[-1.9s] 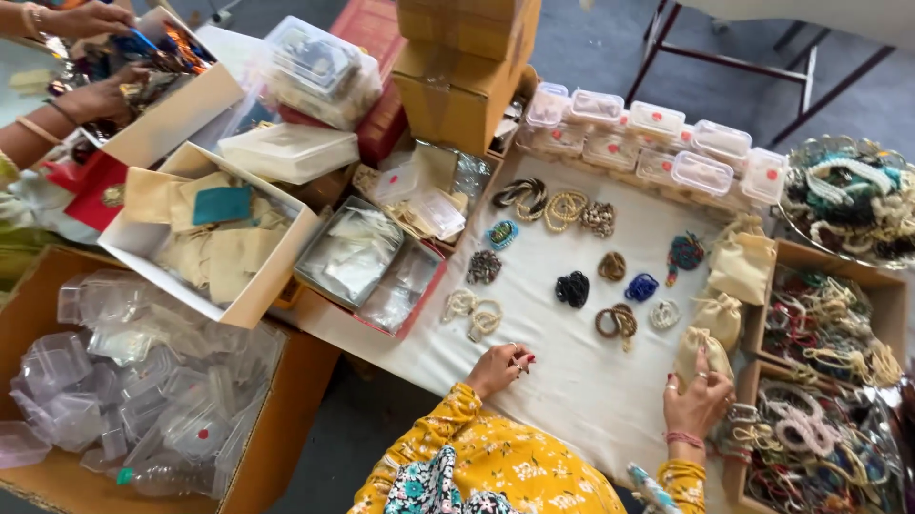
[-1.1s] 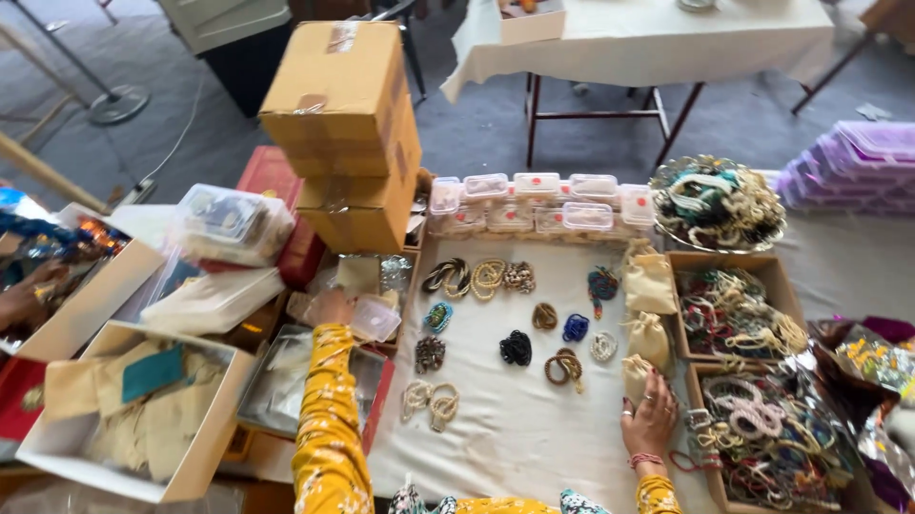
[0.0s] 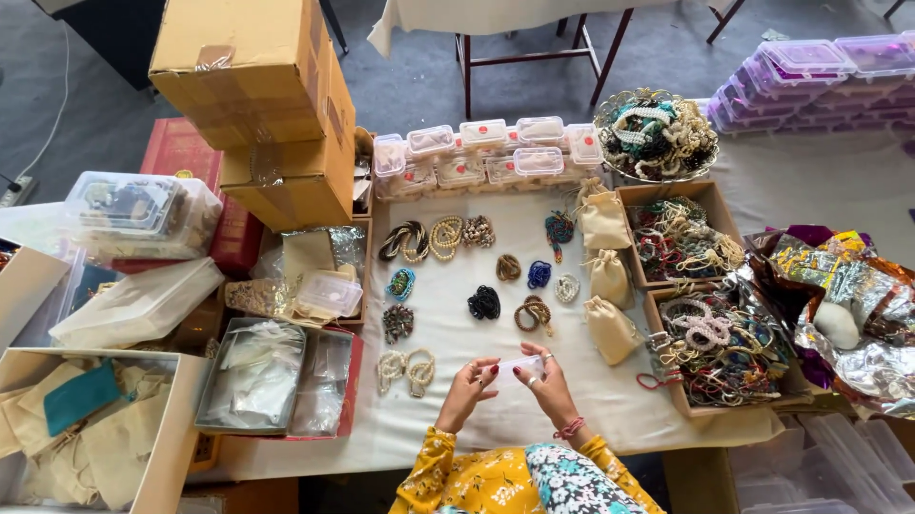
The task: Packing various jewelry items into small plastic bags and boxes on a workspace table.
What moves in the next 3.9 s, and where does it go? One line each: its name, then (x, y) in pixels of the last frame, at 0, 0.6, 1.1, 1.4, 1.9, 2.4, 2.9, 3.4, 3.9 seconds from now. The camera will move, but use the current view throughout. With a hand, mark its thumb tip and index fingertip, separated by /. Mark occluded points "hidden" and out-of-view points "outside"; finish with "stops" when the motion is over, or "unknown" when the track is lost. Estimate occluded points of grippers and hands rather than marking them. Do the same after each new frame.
small clear plastic box with red sticker: (516, 373) (500, 370) (518, 397) (511, 382) (502, 385) (504, 377) (499, 369) stops
cream drawstring pouch: (612, 331) (612, 331) (612, 331) (612, 331) (612, 331) (612, 331) (612, 331) (605, 333) (591, 342)
left hand: (494, 367)/(496, 360) (488, 369)/(487, 356) (507, 422)/(512, 372) (505, 421)/(494, 355) (500, 389)/(472, 342) (504, 400)/(481, 348) stops
right hand: (515, 370)/(522, 344) (521, 370)/(517, 362) (551, 358)/(531, 369) (540, 364)/(525, 366) (522, 377)/(518, 366) (526, 368)/(524, 360) (529, 364)/(533, 349) (597, 328)/(607, 291) (595, 348)/(594, 323)

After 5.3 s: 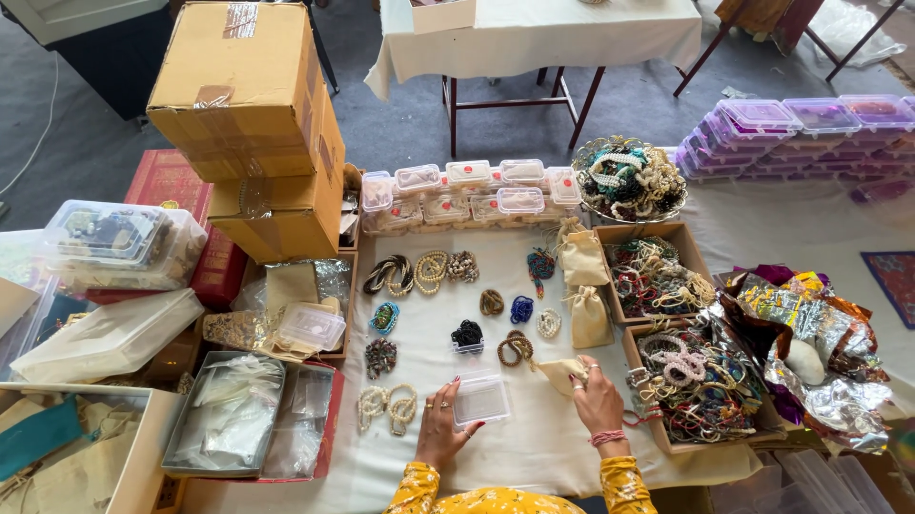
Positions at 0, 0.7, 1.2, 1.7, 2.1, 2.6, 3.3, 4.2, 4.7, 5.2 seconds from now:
cream drawstring pouch: (563, 376) (546, 373) (492, 399) (481, 397) (480, 400) (482, 405) (473, 402) stops
left hand: (484, 425)/(456, 379) (483, 420)/(457, 375) (482, 426)/(457, 378) (470, 403)/(458, 379) (466, 399)/(452, 378) (466, 398)/(454, 380) (483, 408)/(459, 381) (476, 414)/(455, 389) (465, 403)/(449, 380) (463, 431)/(454, 396)
right hand: (574, 376)/(581, 357) (561, 378)/(565, 358) (503, 397)/(507, 388) (493, 398)/(499, 389) (487, 397)/(507, 381) (514, 408)/(508, 400) (500, 406)/(494, 397) (491, 429)/(481, 399) (490, 423)/(483, 392) (495, 426)/(484, 400)

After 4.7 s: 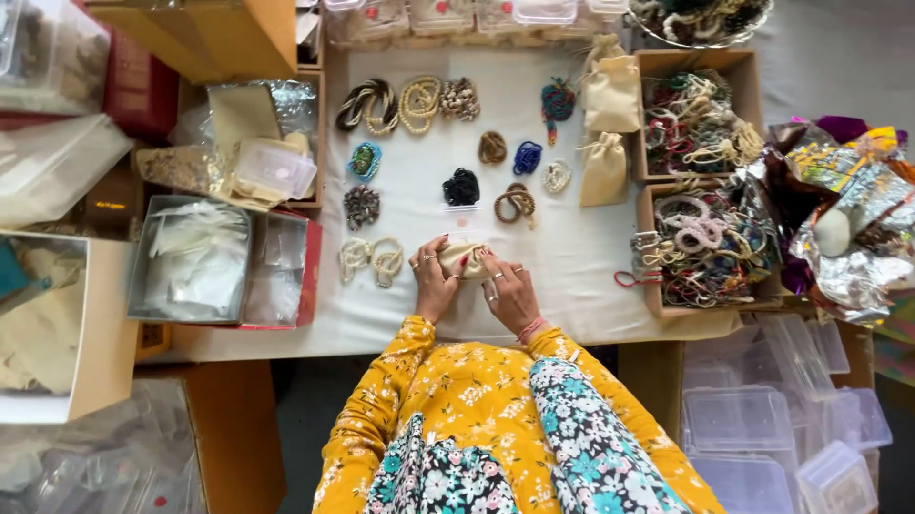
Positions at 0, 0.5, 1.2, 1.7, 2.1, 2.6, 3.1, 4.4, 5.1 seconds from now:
left hand: (462, 263)/(445, 239) (458, 290)/(449, 256) (466, 284)/(449, 249) (480, 289)/(475, 252) (480, 287)/(477, 253) (479, 291)/(476, 255) (480, 293)/(474, 255) (469, 278)/(426, 253) (459, 270)/(462, 254)
right hand: (487, 285)/(481, 255) (492, 287)/(482, 262) (487, 288)/(481, 261) (504, 281)/(497, 256) (497, 287)/(495, 260) (500, 287)/(491, 258) (492, 259)/(492, 260) (487, 264)/(483, 246) (483, 281)/(480, 248)

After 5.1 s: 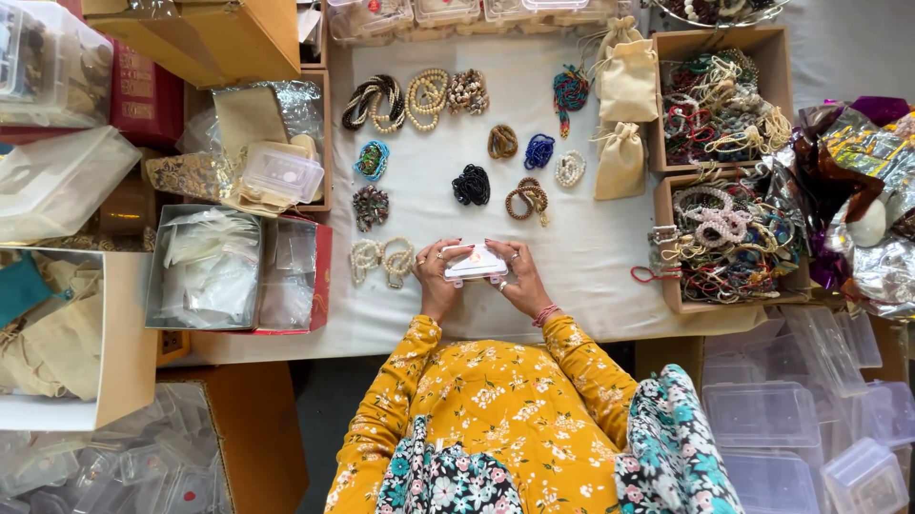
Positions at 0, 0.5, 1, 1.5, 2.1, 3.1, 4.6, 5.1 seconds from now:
small clear plastic box with red sticker: (475, 263) (478, 268) (475, 273) (478, 270) (479, 270) (483, 261) (493, 255) (493, 248)
left hand: (467, 266)/(470, 250) (463, 292)/(473, 258) (476, 300)/(478, 270) (474, 295)/(476, 267) (477, 295)/(474, 264) (487, 294)/(482, 260) (497, 275)/(508, 247) (491, 279)/(501, 251)
right hand: (492, 277)/(488, 244) (503, 277)/(485, 252) (499, 283)/(485, 255) (494, 288)/(482, 255) (500, 277)/(504, 258) (501, 264)/(503, 259) (509, 257)/(512, 254) (513, 252)/(529, 246)

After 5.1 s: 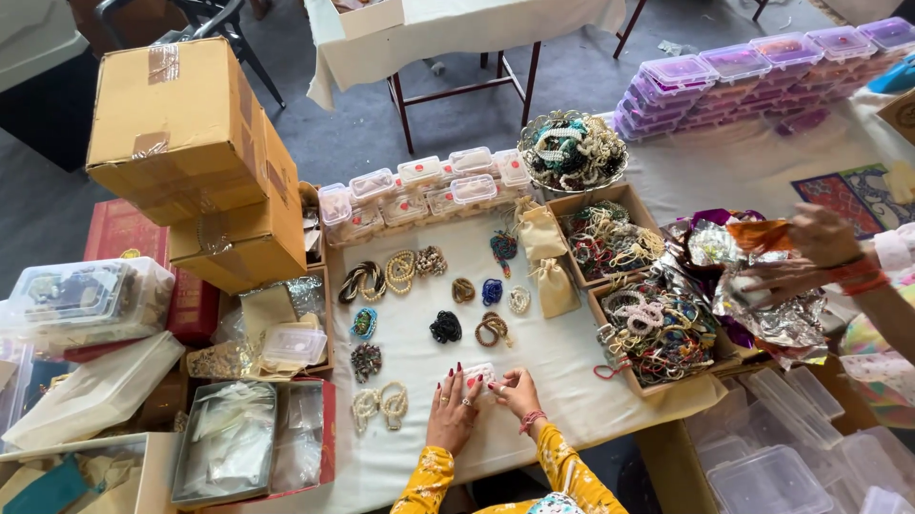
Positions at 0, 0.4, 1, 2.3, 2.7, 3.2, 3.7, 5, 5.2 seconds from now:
small clear plastic box with red sticker: (473, 380) (482, 385) (486, 389) (469, 400) (468, 401) (466, 399) (480, 403) (475, 389) (474, 390)
left hand: (476, 406)/(479, 377) (482, 377)/(473, 365) (493, 375)/(485, 370) (491, 378)/(487, 372) (495, 373)/(487, 371) (501, 371)/(487, 368) (496, 368)/(482, 354) (474, 402)/(465, 383) (473, 402)/(465, 383)
right hand: (492, 383)/(505, 375) (489, 391)/(496, 385) (497, 403)/(491, 391) (486, 419)/(490, 386) (485, 418)/(488, 392) (486, 419)/(487, 396) (484, 418)/(483, 385) (486, 397)/(483, 379) (485, 398)/(484, 379)

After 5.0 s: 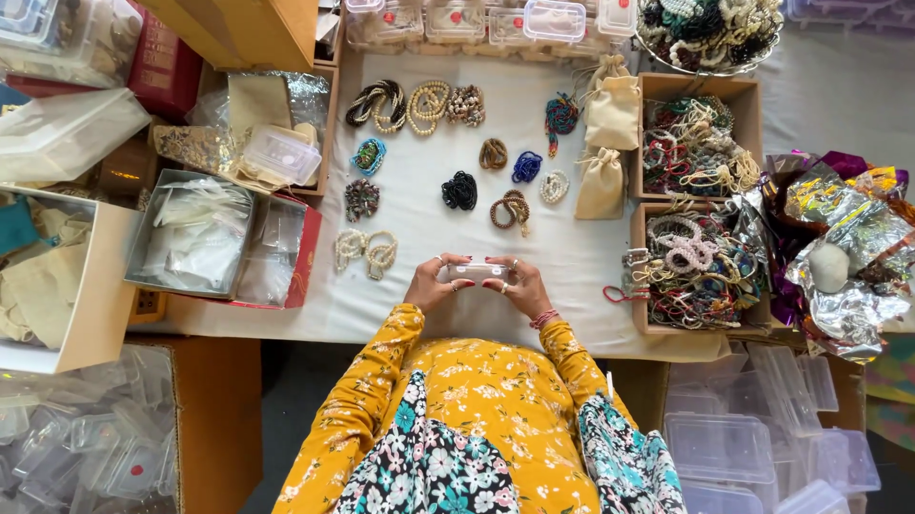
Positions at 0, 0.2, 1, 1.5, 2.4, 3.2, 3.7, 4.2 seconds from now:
small clear plastic box with red sticker: (476, 271) (475, 271) (476, 270) (472, 266) (478, 287) (484, 36) (484, 29) (488, 27)
cream drawstring pouch: (476, 273) (475, 273) (476, 271) (477, 277) (478, 287) (484, 36) (484, 29) (488, 27)
left hand: (470, 284)/(467, 262) (470, 284)/(467, 262) (469, 278)/(469, 256) (469, 275)/(468, 256) (429, 270)/(422, 267) (432, 276)/(424, 270) stops
right hand: (485, 283)/(488, 263) (483, 283)/(489, 263) (481, 285)/(492, 260) (484, 277)/(485, 256) (486, 295)/(491, 277) (491, 58)/(496, 35) (493, 54)/(497, 30) (513, 62)/(542, 33)

